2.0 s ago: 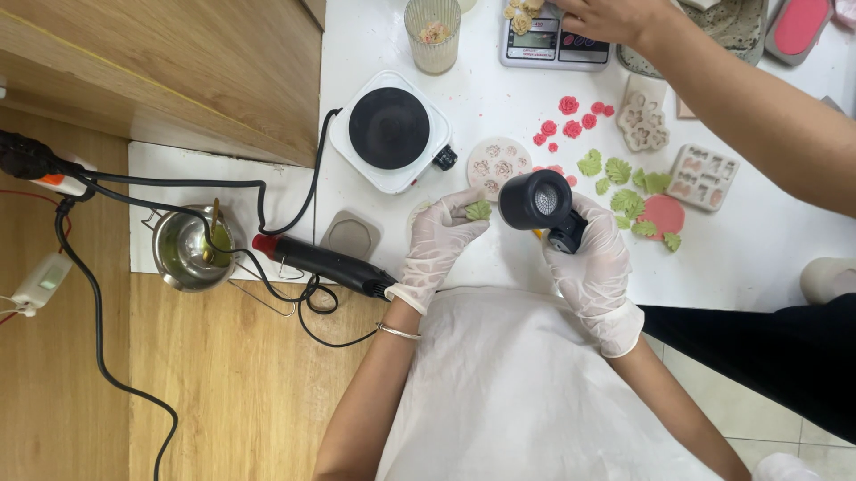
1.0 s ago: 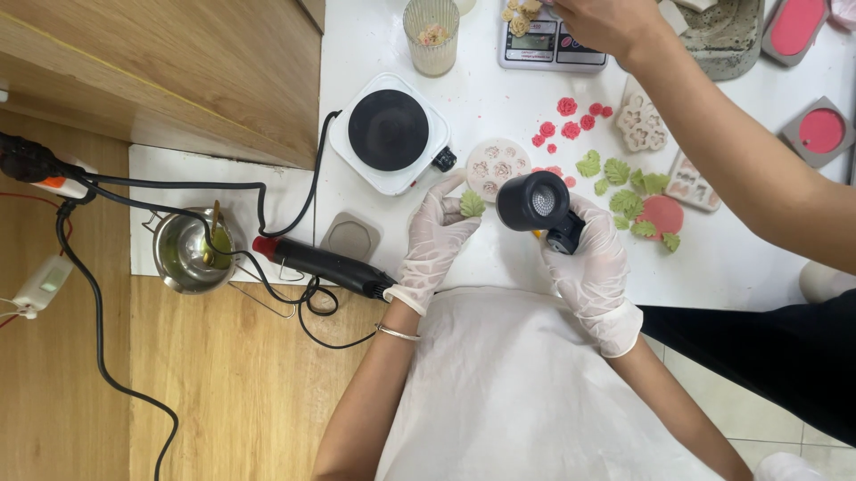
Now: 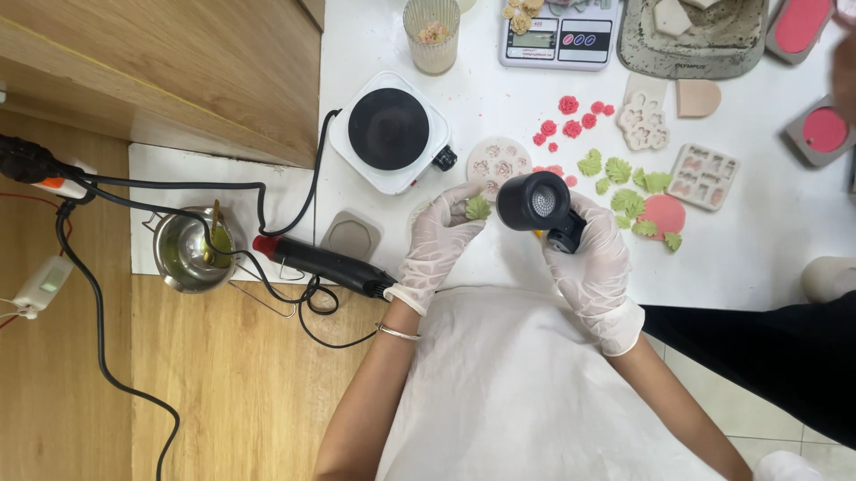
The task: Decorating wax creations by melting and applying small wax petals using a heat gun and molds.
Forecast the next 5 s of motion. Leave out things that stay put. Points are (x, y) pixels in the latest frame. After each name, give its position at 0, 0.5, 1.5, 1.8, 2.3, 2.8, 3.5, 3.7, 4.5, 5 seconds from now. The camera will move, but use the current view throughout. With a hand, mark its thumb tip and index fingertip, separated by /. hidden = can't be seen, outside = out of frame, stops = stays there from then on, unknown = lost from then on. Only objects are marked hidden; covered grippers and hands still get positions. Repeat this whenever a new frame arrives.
black handheld blower: (540, 206) (538, 207) (527, 215) (529, 215) (531, 217) (532, 218) (518, 228) (519, 228) (540, 216) (556, 206)
right hand: (543, 234)/(565, 197) (543, 234)/(563, 198) (540, 240)/(559, 204) (541, 242)/(560, 207) (542, 244)/(562, 208) (541, 245)/(561, 210) (532, 251)/(547, 215) (533, 250)/(550, 214) (541, 241)/(563, 212) (556, 235)/(582, 208)

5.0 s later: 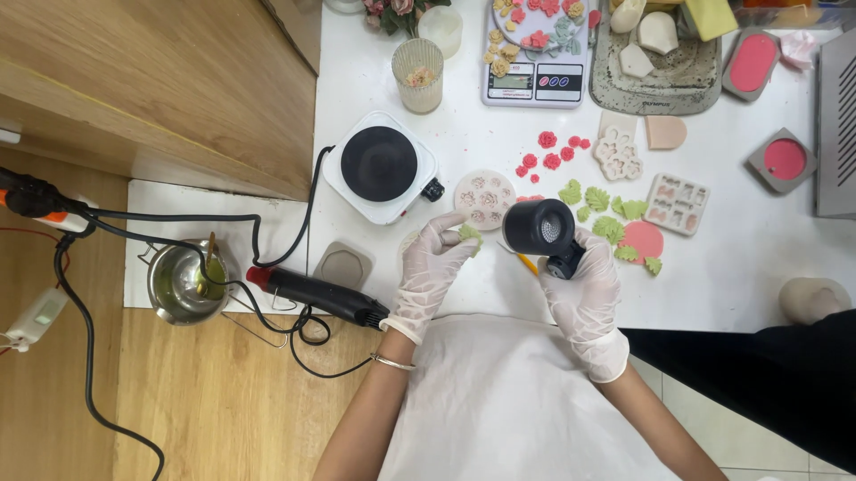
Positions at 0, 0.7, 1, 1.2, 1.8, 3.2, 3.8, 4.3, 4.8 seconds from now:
black handheld blower: (543, 232) (533, 238) (533, 238) (527, 240) (528, 237) (557, 262) (662, 221) stops
green wax leaf: (469, 234) (471, 235) (466, 239) (467, 240) (470, 235) (507, 247) (587, 226) (593, 219) (599, 212)
left hand: (476, 243)/(466, 217) (472, 245)/(467, 220) (453, 227)/(459, 228) (450, 229)/(453, 229) (451, 225)/(464, 227) (494, 234)/(512, 235) (585, 197)/(584, 202) (617, 183)/(602, 186) (607, 187)/(599, 190)
right hand: (546, 260)/(568, 233) (537, 263)/(552, 234) (538, 261)/(555, 232) (533, 263)/(548, 233) (531, 260)/(549, 230) (566, 285)/(583, 252) (659, 247)/(680, 223) (663, 236)/(682, 215) (666, 238)/(683, 218)

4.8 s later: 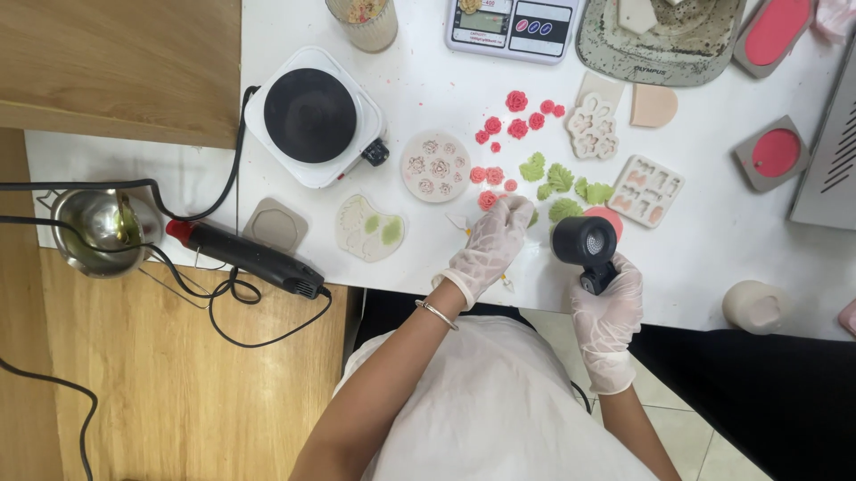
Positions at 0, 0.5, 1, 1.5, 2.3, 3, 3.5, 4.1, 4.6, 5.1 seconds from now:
black handheld blower: (587, 247) (572, 252) (485, 254) (478, 261) (432, 245) (395, 265) (352, 289) stops
white silicone leaf mold: (368, 228) (368, 228) (404, 225) (399, 237) (364, 258) (372, 257) (383, 272) (380, 286) (372, 279) (355, 279)
green wax leaf: (531, 216) (499, 243) stops
small green wax leaf: (372, 223) (372, 223) (402, 223) (405, 236) (369, 245) (396, 241) (411, 244) (431, 234) (448, 226) (473, 245)
broad green wax leaf: (392, 231) (392, 231) (422, 229) (414, 242) (384, 250) hidden hidden hidden (402, 275) (376, 276)
left hand: (526, 209)/(522, 206) (420, 270)/(411, 249) (389, 252)/(331, 213) (374, 269)/(358, 248) (333, 321)/(332, 290) (349, 331)/(354, 287) (355, 332)/(365, 300) (355, 335)/(367, 309) (354, 315)/(363, 293) (350, 292)/(320, 269)
right hand: (576, 273)/(598, 253) (561, 279)/(583, 260) (490, 291)/(501, 249) (481, 296)/(493, 269) (444, 275)/(442, 249) (348, 338)/(331, 274) (372, 315)/(365, 269) (380, 309)/(374, 279) (420, 269)/(406, 258) (458, 274)/(454, 277)

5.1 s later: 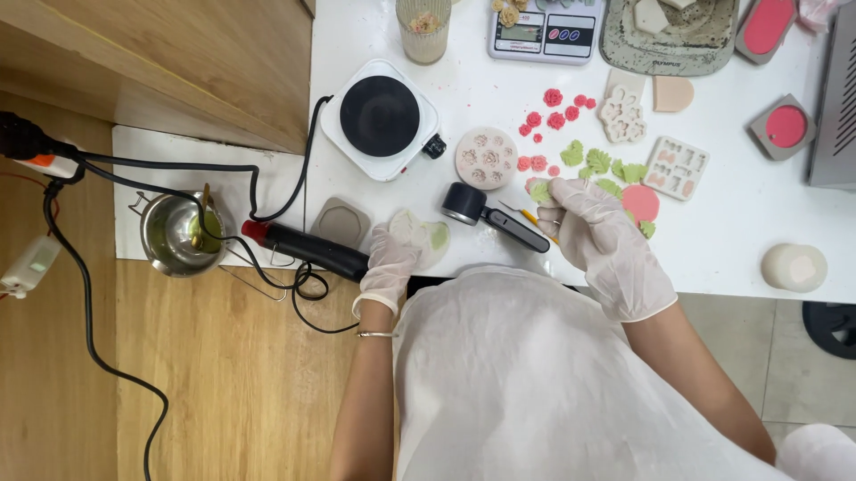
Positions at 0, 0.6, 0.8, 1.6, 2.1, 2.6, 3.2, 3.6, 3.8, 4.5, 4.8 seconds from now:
small green wax leaf: (542, 192) (543, 201) (550, 204) (558, 201) (549, 209) (549, 209) (548, 213) (564, 208) (608, 161) (623, 149) (614, 141)
left hand: (420, 245)/(388, 226) (544, 206)/(551, 184) (550, 217)/(552, 188) (548, 215)/(554, 184) (547, 217)/(554, 187) (547, 217)/(553, 189) (552, 220)/(553, 196) (548, 214)/(548, 192) (451, 208)/(443, 195) (421, 232)/(362, 221) (426, 246)/(397, 240)
right hand: (561, 185)/(554, 191) (568, 193)/(545, 200) (579, 193)/(536, 195) (587, 185)/(570, 206) (572, 199)/(555, 208) (572, 198)/(553, 207) (571, 206)/(558, 215) (590, 196)/(578, 205) (623, 154)/(617, 164) (640, 136)/(649, 133) (656, 131)/(661, 135)

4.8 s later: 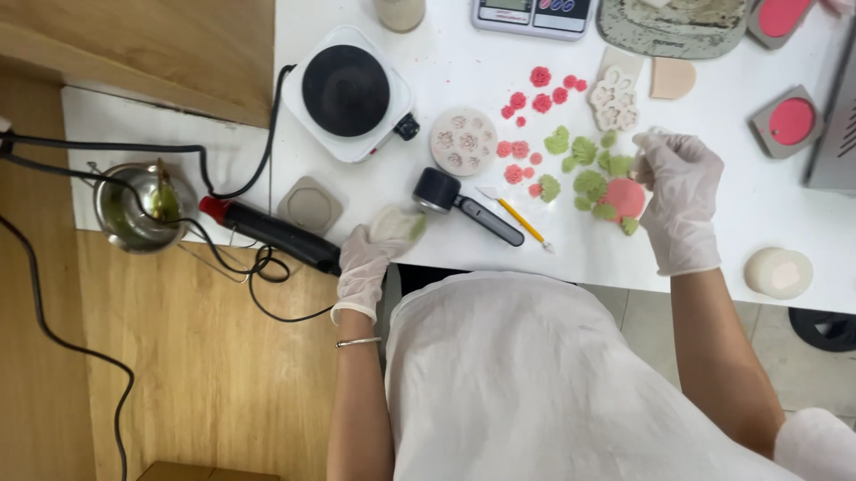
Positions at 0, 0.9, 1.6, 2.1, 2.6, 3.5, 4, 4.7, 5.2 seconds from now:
white silicone leaf mold: (396, 230) (364, 210) (369, 194) (377, 197) (378, 202) (374, 208) (368, 215) (329, 226) (320, 237)
broad green wax leaf: (417, 228) (434, 203) (435, 189) (442, 189) (440, 192) (440, 181) (442, 190) (478, 191) (482, 208)
left hand: (397, 241)/(368, 232) (411, 253)/(400, 191) (415, 230)/(394, 165) (419, 230)/(400, 170) (419, 234)/(403, 171) (424, 229)/(408, 175) (424, 232)/(413, 185) (353, 240)/(329, 209) (418, 244)/(371, 207)
right hand: (638, 140)/(643, 145) (424, 241)/(424, 183) (434, 216)/(439, 192) (449, 197)/(437, 188) (454, 193)/(440, 183) (442, 202)/(440, 174) (454, 196)/(441, 190) (496, 184)/(479, 185) (497, 200)/(482, 195)

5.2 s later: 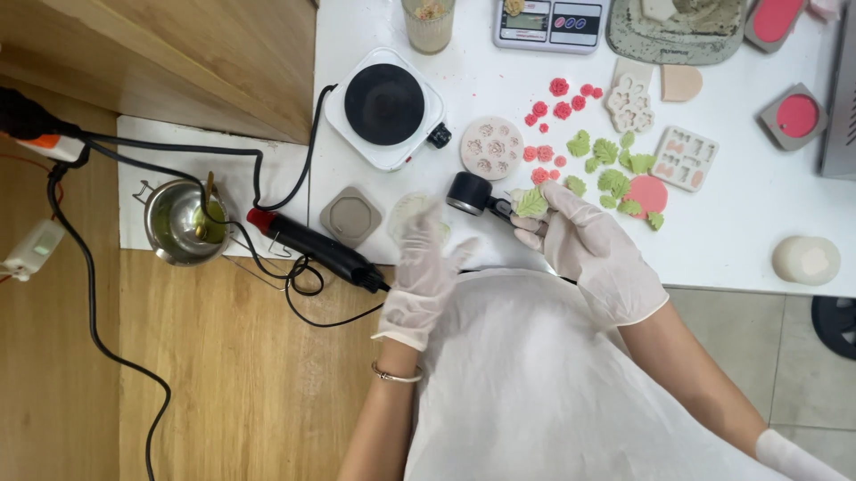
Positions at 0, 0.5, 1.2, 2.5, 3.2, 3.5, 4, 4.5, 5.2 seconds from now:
black handheld blower: (483, 199) (483, 199) (483, 199) (491, 183) (562, 188) (568, 185) (585, 211) (625, 199) (714, 204)
broad green wax leaf: (531, 202) (490, 215) (499, 222) (450, 206) (463, 184) (485, 184) (517, 205) (559, 213) (625, 220)
left hand: (470, 241)/(423, 209) (496, 231)/(493, 214) (498, 235)/(494, 215) (460, 225)/(439, 184) (468, 204)/(450, 159) (489, 203)/(481, 164) (516, 225)/(523, 188) (564, 227)/(563, 197) (640, 233)/(622, 206)
right hand: (549, 189)/(532, 188) (506, 205)/(492, 215) (509, 209)/(493, 222) (510, 212)/(518, 195) (547, 227)/(567, 207) (553, 225)/(581, 196) (570, 248)/(601, 225) (618, 237)/(640, 205) (713, 243)/(729, 209)

